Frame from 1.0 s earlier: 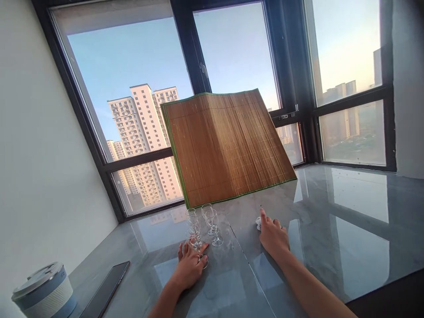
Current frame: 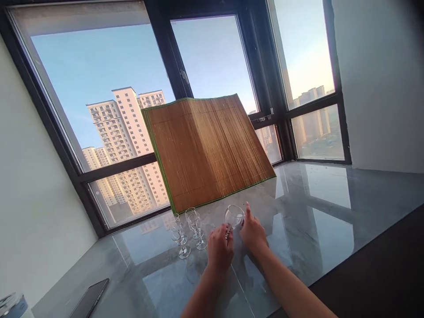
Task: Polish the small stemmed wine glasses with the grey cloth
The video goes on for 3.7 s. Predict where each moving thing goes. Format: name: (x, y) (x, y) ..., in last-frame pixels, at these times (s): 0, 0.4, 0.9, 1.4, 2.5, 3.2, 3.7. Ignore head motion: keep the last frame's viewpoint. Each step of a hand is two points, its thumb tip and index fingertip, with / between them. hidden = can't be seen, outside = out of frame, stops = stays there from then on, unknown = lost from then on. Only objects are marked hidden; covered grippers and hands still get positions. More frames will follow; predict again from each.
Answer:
grey cloth: (242, 224) (231, 219) (246, 214) (235, 232) (235, 232) (244, 225) (229, 231)
small stemmed wine glass: (232, 220) (217, 218) (232, 229) (227, 233) (225, 232) (229, 230) (220, 219)
left hand: (229, 231)/(232, 231) (219, 229)/(220, 230) (223, 234)/(228, 231) (218, 233)/(224, 234) (215, 238)/(222, 235) (224, 242)/(228, 240) (223, 234)/(220, 221)
right hand: (246, 222)/(247, 203) (235, 222)/(241, 200) (249, 218)/(250, 201) (237, 230)/(232, 215) (238, 247)/(235, 214) (249, 221)/(247, 207) (232, 232)/(235, 210)

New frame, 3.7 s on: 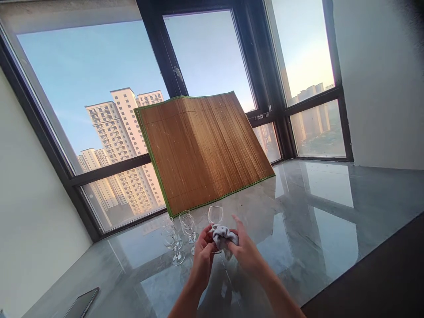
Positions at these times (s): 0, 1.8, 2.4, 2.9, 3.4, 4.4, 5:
grey cloth: (225, 237) (228, 244) (234, 243) (236, 243) (235, 240) (245, 218) (239, 226)
small stemmed wine glass: (215, 223) (227, 230) (223, 235) (230, 233) (232, 227) (231, 213) (229, 212)
small stemmed wine glass: (195, 240) (195, 240) (195, 240) (195, 240) (192, 236) (192, 232) (215, 234)
left hand: (218, 240)/(215, 225) (232, 255)/(234, 254) (227, 261)/(234, 258) (223, 252)/(229, 253) (205, 245)/(196, 246) (201, 240)/(195, 236) (209, 239)/(212, 234)
right hand: (228, 238)/(232, 214) (224, 250)/(233, 222) (231, 250)/(234, 231) (233, 247)/(237, 232) (233, 240)/(239, 230) (240, 220)/(248, 211) (231, 222)/(244, 213)

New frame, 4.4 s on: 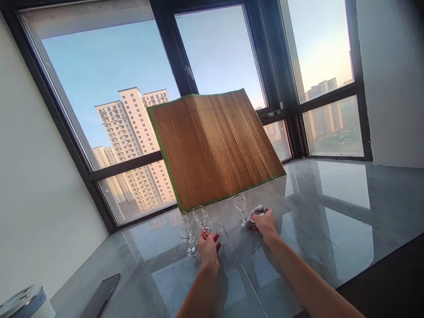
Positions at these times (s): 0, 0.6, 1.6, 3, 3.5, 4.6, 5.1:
grey cloth: (257, 214) (254, 221) (243, 226) (231, 233) (238, 239) (246, 228) (246, 235)
small stemmed wine glass: (205, 225) (228, 228) (228, 229) (226, 233) (226, 237) (221, 224) (239, 227)
left hand: (213, 233)/(207, 229) (223, 233)/(225, 228) (216, 234)/(221, 226) (218, 240)/(224, 232) (225, 242)/(227, 241) (232, 236)/(232, 230) (247, 242)/(240, 225)
right hand: (252, 215)/(259, 208) (246, 216)/(258, 208) (242, 232)/(242, 216) (242, 250)/(235, 217) (243, 251)/(234, 218) (246, 233)/(249, 214) (247, 247)/(241, 226)

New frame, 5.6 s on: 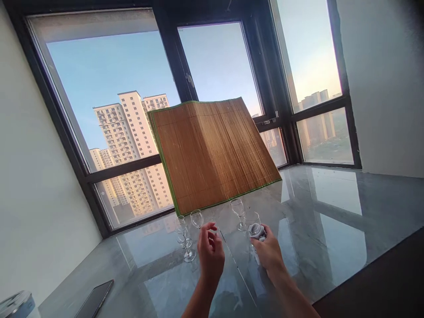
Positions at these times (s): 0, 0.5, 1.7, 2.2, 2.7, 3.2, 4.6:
grey cloth: (257, 232) (258, 235) (259, 225) (255, 225) (274, 213) (229, 234) (239, 246)
small stemmed wine glass: (255, 226) (252, 227) (248, 222) (248, 221) stops
small stemmed wine glass: (187, 246) (183, 241) (200, 227) (202, 228) (213, 227) (217, 234) (230, 242)
left hand: (217, 234)/(215, 225) (184, 238)/(171, 237) (201, 237)/(195, 224) (202, 237)/(196, 224) (212, 240)/(209, 224) (226, 243)/(231, 238) (224, 249)/(233, 234)
right hand: (252, 237)/(253, 227) (254, 239)/(254, 230) (259, 230)/(264, 221) (257, 230)/(258, 221) (272, 216)/(280, 209) (238, 235)/(229, 221) (243, 256)/(234, 225)

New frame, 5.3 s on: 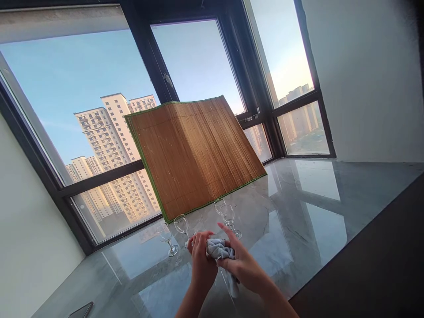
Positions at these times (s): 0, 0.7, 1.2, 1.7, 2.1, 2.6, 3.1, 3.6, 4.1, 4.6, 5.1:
grey cloth: (221, 252) (238, 234) (230, 251) (224, 242) (234, 244) (233, 249) (233, 254) (224, 260) (213, 267) (219, 249) (225, 247)
small stemmed wine glass: (212, 247) (204, 241) (206, 233) (208, 226) (205, 224) stops
small stemmed wine glass: (182, 229) (182, 229) (182, 229) (182, 229) (182, 229) (182, 229) (182, 229) (184, 232) (188, 230) (205, 239) (214, 243)
left hand: (211, 251)/(215, 238) (209, 240)/(203, 231) unknown
right hand: (219, 264)/(218, 225) (234, 236)/(242, 213) (232, 267)/(226, 221) (230, 254)/(226, 218) (233, 270)/(225, 236) (240, 258)/(231, 232) (241, 261)/(228, 234) (240, 268)/(221, 237) (221, 270)/(223, 229) (231, 250)/(222, 225) (231, 249)/(228, 228)

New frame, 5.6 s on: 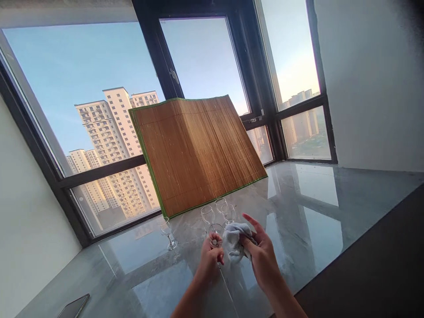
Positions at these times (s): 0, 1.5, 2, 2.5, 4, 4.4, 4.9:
grey cloth: (237, 240) (230, 246) (225, 251) (224, 255) (255, 236) stops
small stemmed wine glass: (169, 234) (168, 233) (174, 228) (207, 235) (227, 251) stops
left hand: (225, 250)/(221, 244) (172, 238)/(166, 235) (183, 237)/(177, 232) (202, 239)/(205, 238) (234, 253)/(231, 245) (234, 263)/(226, 239) (232, 258)/(224, 234)
right hand: (241, 231)/(244, 215) (232, 247)/(233, 225) (227, 254)/(226, 230) (225, 258)/(226, 233) (256, 226)/(262, 220) (255, 228)/(261, 222) (253, 229)/(258, 223)

